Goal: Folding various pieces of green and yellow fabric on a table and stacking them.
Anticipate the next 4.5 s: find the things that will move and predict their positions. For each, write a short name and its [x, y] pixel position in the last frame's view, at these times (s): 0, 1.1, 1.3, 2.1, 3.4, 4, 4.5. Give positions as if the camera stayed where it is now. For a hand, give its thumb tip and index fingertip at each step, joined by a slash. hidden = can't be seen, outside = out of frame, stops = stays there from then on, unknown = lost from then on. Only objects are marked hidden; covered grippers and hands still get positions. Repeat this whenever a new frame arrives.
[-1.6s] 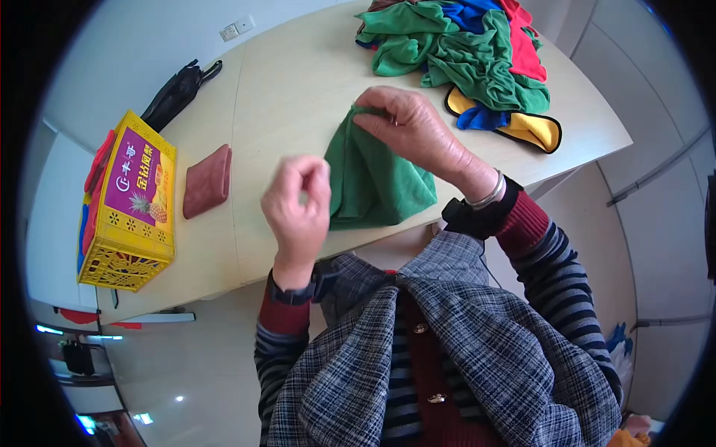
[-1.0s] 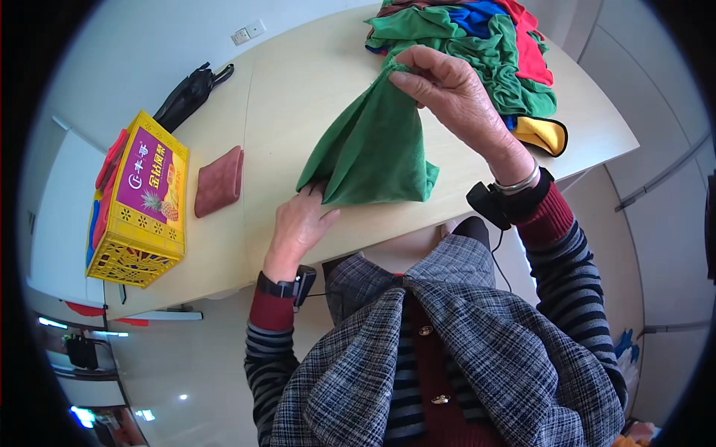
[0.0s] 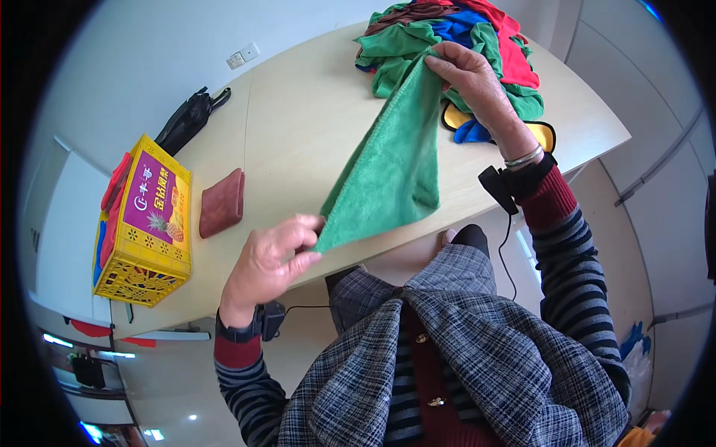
green square cloth: [389, 168] [364, 143] [359, 148] [358, 182] [386, 183] stops
left hand: [323, 254]/[311, 243] [196, 178]/[190, 175] [198, 185]/[192, 179] [335, 68]/[336, 57] [327, 238]/[326, 233] [328, 244]/[329, 239] [322, 266]/[322, 259]
right hand: [427, 58]/[420, 54] [444, 29]/[439, 31] [440, 34]/[436, 37] [430, 200]/[430, 204] [476, 208]/[469, 204] [476, 212]/[470, 202] [469, 209]/[467, 203]

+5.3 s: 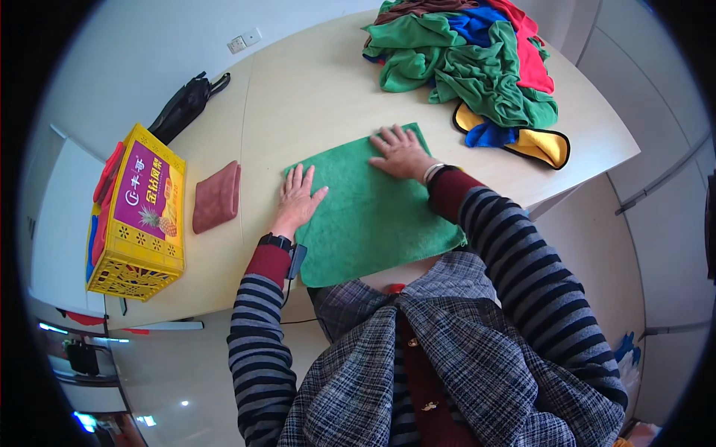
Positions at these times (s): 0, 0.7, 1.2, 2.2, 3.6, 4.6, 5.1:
green square cloth: [369, 210] [359, 209] [359, 209] [360, 194] [361, 214] [365, 225] [365, 225]
left hand: [326, 192]/[311, 167] [347, 249]/[328, 221] [336, 286]/[326, 257] [286, 193]/[285, 195] [293, 246]/[284, 245] [311, 263]/[289, 248] [322, 282]/[314, 265]
right hand: [371, 162]/[374, 136] [380, 232]/[376, 199] [447, 234]/[440, 200] [417, 159]/[420, 161] [440, 195]/[445, 187] [458, 193]/[460, 192] [459, 199]/[460, 199]

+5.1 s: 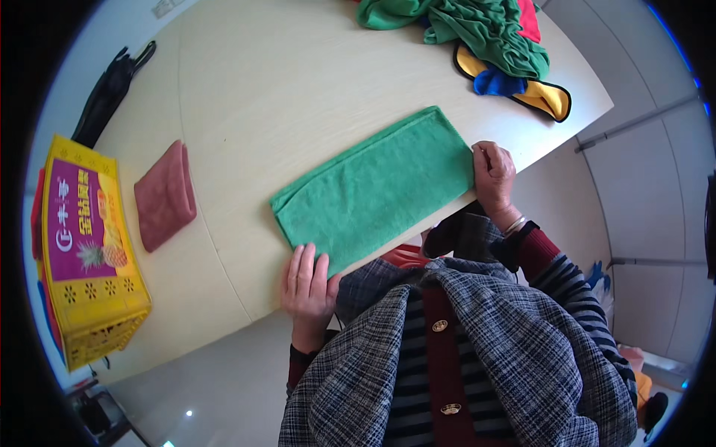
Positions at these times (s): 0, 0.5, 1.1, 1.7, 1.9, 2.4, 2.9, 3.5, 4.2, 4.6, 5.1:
green square cloth: [375, 190] [375, 190] [363, 180] [353, 175] stops
left hand: [339, 271]/[323, 253] [311, 271]/[304, 259] [295, 250]/[280, 256] [344, 214]/[318, 193] [344, 215]/[312, 193] [336, 209]/[306, 183] [317, 206]/[287, 183] [333, 238]/[310, 211] [358, 208]/[347, 180] unknown
right hand: [478, 149]/[479, 149] [472, 152]/[476, 151] [464, 148]/[470, 146] [367, 206]/[356, 169] [399, 157]/[396, 124] [393, 163]/[392, 126] [397, 160]/[399, 123] [389, 172]/[387, 134] [396, 155]/[392, 123] unknown

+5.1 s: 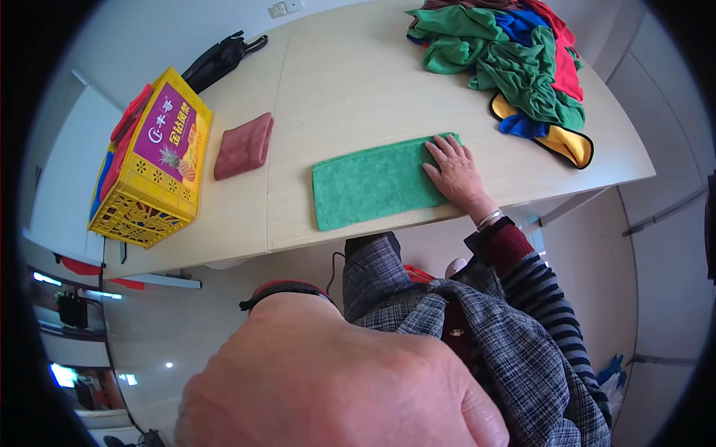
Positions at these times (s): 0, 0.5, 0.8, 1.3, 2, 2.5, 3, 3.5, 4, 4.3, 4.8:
green square cloth: [388, 180] [388, 180] [388, 180] [388, 180] [392, 180] [390, 177] [429, 164] stops
left hand: [410, 321]/[442, 324] [307, 248]/[353, 234] [327, 186]/[308, 191] [333, 183]/[319, 181] [329, 182]/[326, 174] [336, 147]/[340, 143] [446, 135]/[440, 137] [408, 158]/[401, 156] [411, 195]/[408, 163] [414, 209]/[412, 175] [407, 184]/[401, 157]
right hand: [427, 166]/[430, 143] [428, 164]/[430, 142] [433, 164]/[434, 142] [425, 164]/[428, 141] [405, 173]/[408, 147] [384, 179]/[385, 155] [406, 237]/[408, 212] [408, 239]/[409, 209] [414, 226]/[412, 204] [398, 183]/[405, 155] [426, 156]/[431, 132]

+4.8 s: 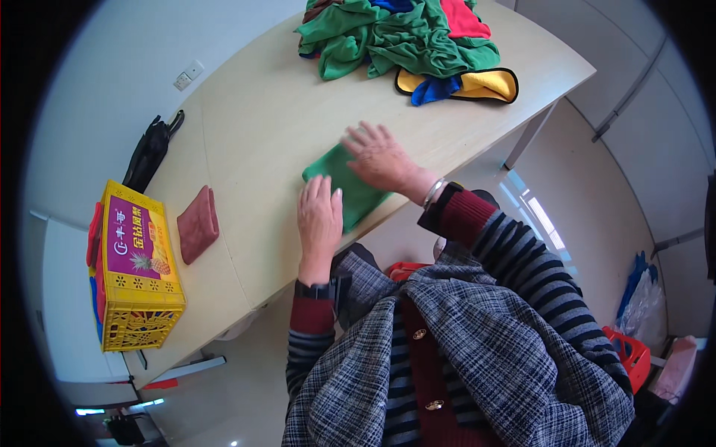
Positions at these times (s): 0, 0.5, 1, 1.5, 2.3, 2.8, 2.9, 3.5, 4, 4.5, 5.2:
green square cloth: [352, 184] [351, 181] [350, 189] [350, 188] [350, 188] [350, 188] [350, 188] [350, 188] [350, 188] [350, 188] [338, 192]
left hand: [343, 199]/[327, 177] [326, 180]/[309, 165] [327, 224]/[314, 216] [355, 183]/[333, 165] [355, 187]/[322, 171] [339, 195]/[306, 183] [333, 197]/[302, 187] [354, 186]/[326, 169] [330, 196]/[304, 183] [348, 195]/[332, 174] [302, 211]/[296, 191]
right hand: [349, 165]/[345, 140] [352, 162]/[349, 139] [359, 198]/[354, 169] [340, 191]/[341, 162] [350, 185]/[358, 150] [374, 170]/[383, 141] [378, 166]/[386, 137] [349, 191]/[350, 161] [356, 185]/[360, 152] [345, 185]/[344, 159] [365, 192]/[368, 166]

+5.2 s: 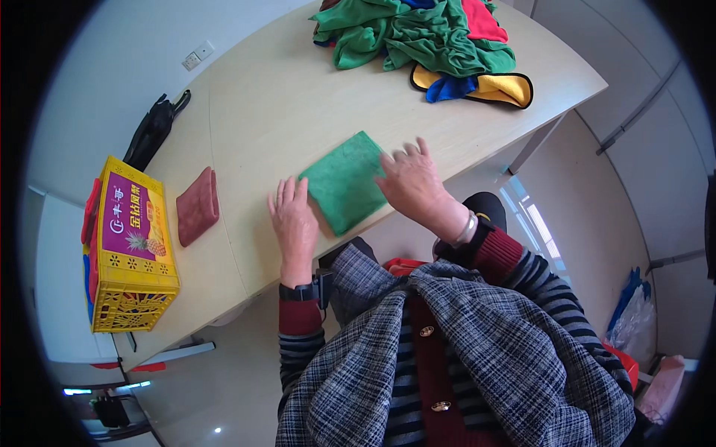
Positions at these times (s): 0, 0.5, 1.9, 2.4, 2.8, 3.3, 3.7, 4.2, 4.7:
left hand: [310, 198]/[306, 177] [348, 188]/[325, 169] [357, 192]/[328, 172] [362, 194]/[328, 173] [340, 201]/[309, 185] [356, 190]/[328, 171] [357, 194]/[326, 174] [352, 194]/[320, 178] [359, 169]/[326, 154]
right hand: [377, 184]/[382, 159] [346, 174]/[344, 148] [342, 182]/[335, 158] [363, 168]/[359, 144] [384, 160]/[386, 136] [342, 193]/[336, 166] [365, 178]/[364, 150] [338, 178]/[331, 149] [343, 177]/[334, 154]

